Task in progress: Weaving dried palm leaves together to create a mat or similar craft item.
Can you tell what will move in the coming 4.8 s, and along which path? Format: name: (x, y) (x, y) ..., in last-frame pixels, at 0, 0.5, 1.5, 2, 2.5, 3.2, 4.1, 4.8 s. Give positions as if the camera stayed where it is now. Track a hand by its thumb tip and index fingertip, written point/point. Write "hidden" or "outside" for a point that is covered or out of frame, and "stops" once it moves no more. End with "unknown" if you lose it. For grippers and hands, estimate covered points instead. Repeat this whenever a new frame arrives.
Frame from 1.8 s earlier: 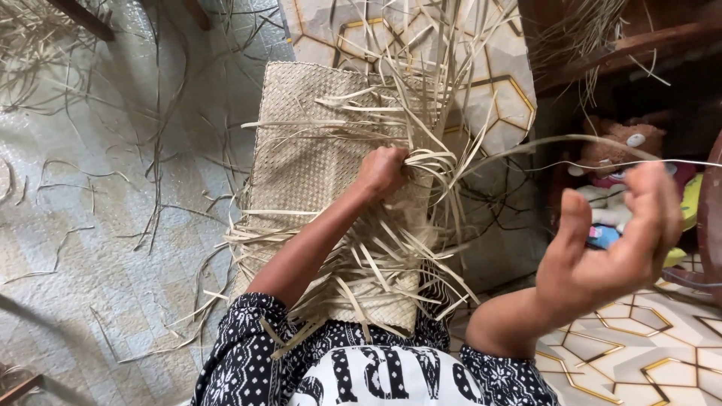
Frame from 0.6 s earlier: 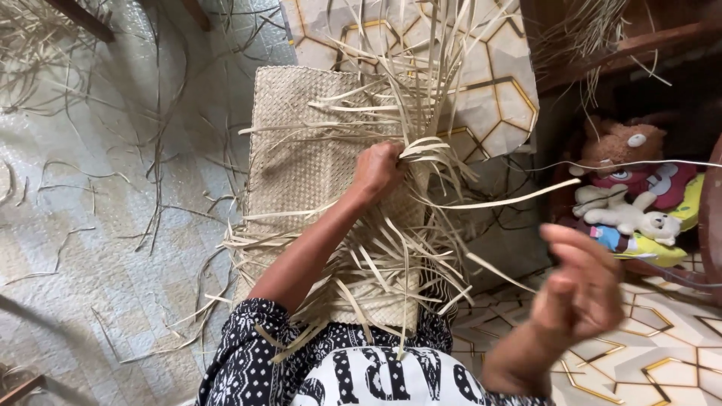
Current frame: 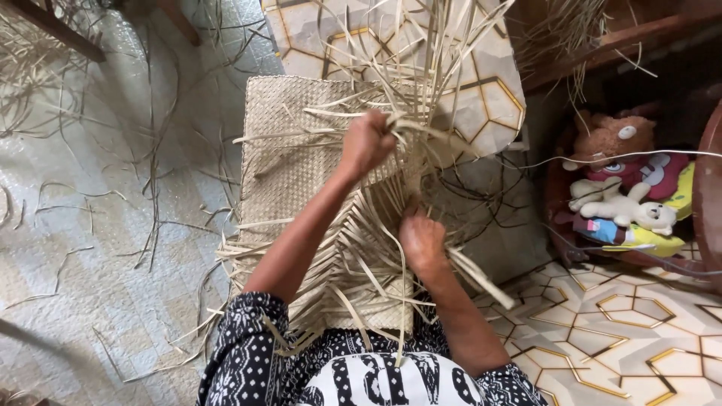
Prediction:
right hand: (411, 227)/(416, 201) (413, 225)/(417, 191) (396, 167)/(394, 162) (332, 261)/(330, 262) (396, 185)/(397, 174) (408, 189)/(405, 193) (441, 232)/(435, 217) (449, 216)/(452, 229)

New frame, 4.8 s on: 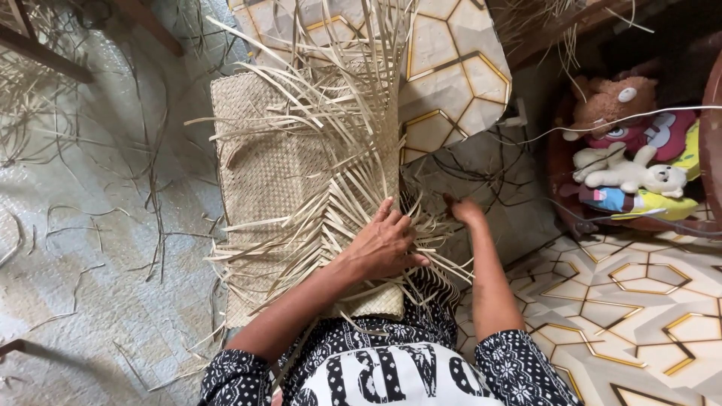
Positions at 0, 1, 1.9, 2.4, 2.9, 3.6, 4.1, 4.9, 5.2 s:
long dried palm leaf strip: hidden (484, 149) (349, 175) (234, 163) (220, 225) (333, 195) (322, 187) (325, 187) (332, 187)
left hand: (426, 269)/(405, 237) (424, 235)/(408, 227) (304, 149)/(310, 149) unknown
right hand: (446, 200)/(451, 213) (467, 190)/(465, 186) (422, 198)/(417, 199) (462, 187)/(457, 183) (487, 153)/(482, 149) (361, 162)/(354, 163) (423, 106)/(415, 107) (364, 175)/(358, 173) (373, 176)/(373, 172)

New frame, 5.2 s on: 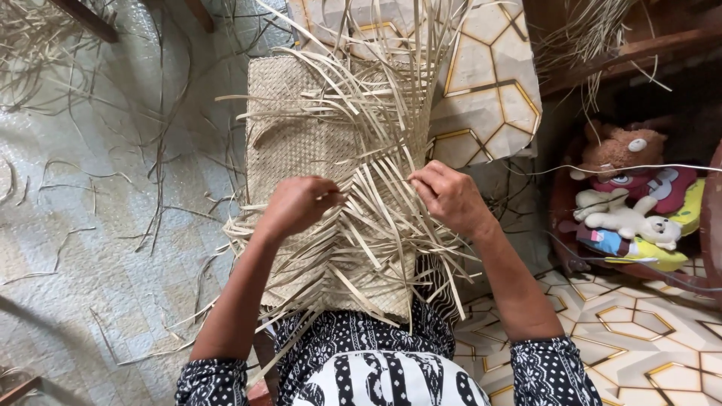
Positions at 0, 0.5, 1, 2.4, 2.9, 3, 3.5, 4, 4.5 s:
long dried palm leaf strip: (367, 187) (382, 190) (400, 195) (212, 197) (357, 154) (354, 155) (364, 163) stops
left hand: (341, 205)/(342, 202) (375, 191)/(377, 200) (380, 198)/(379, 209) (19, 200)/(28, 181) (344, 156)/(350, 158) (333, 150)/(334, 154) (353, 175)/(353, 171) (357, 175)/(358, 174) (352, 167)/(354, 168)
right hand: (410, 183)/(409, 179) (400, 199)/(399, 197) (437, 197)/(439, 198) (398, 166)/(400, 164) (369, 151)/(370, 149) (373, 155)/(372, 148) (379, 173)/(384, 169) (380, 164)/(378, 164) (333, 198)/(334, 198)

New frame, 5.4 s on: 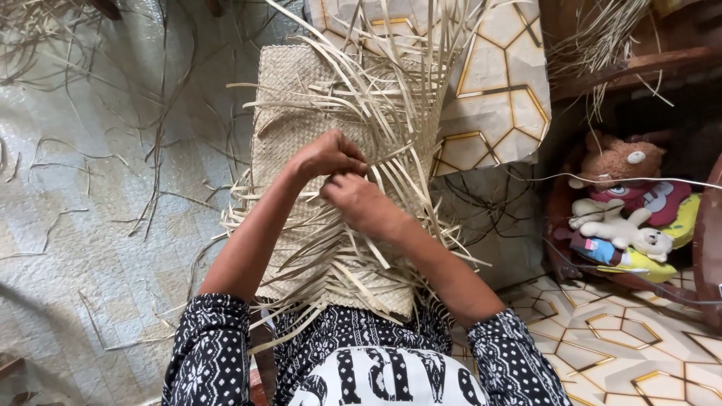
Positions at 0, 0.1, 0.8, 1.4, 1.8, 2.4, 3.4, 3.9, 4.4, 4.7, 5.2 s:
left hand: (366, 174)/(369, 169) (359, 171)/(367, 167) (363, 172)/(369, 169) (373, 169)/(371, 175) (374, 170)/(377, 168) (377, 172)/(383, 171) (384, 169)/(384, 167) (396, 168)/(386, 176) (400, 162)/(393, 169) (393, 166)/(389, 167) (405, 157)/(392, 171)
right hand: (334, 206)/(329, 201) (355, 171)/(350, 170) (377, 170)/(377, 165) (390, 190)/(379, 184) (390, 162)/(379, 164) (381, 156)/(380, 147) (393, 126)/(383, 136) (390, 175)/(394, 174) (403, 160)/(399, 156) (400, 121)/(394, 127) (401, 169)/(405, 164)

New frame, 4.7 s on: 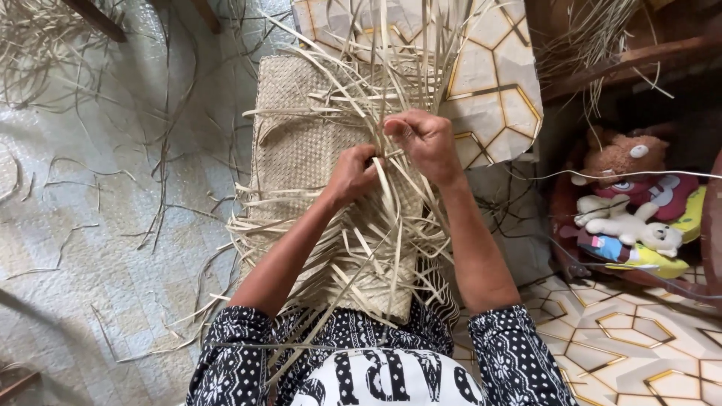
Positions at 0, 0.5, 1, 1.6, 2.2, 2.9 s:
left hand: (384, 167)/(381, 168) (393, 157)/(382, 173) (395, 159)/(390, 166) (394, 164)/(388, 168) (402, 157)/(401, 160) (403, 160)/(403, 164)
right hand: (384, 122)/(378, 128) (390, 170)/(393, 165) (396, 166)/(394, 166) (392, 152)/(402, 150) (403, 164)/(414, 186) (397, 139)/(406, 134)

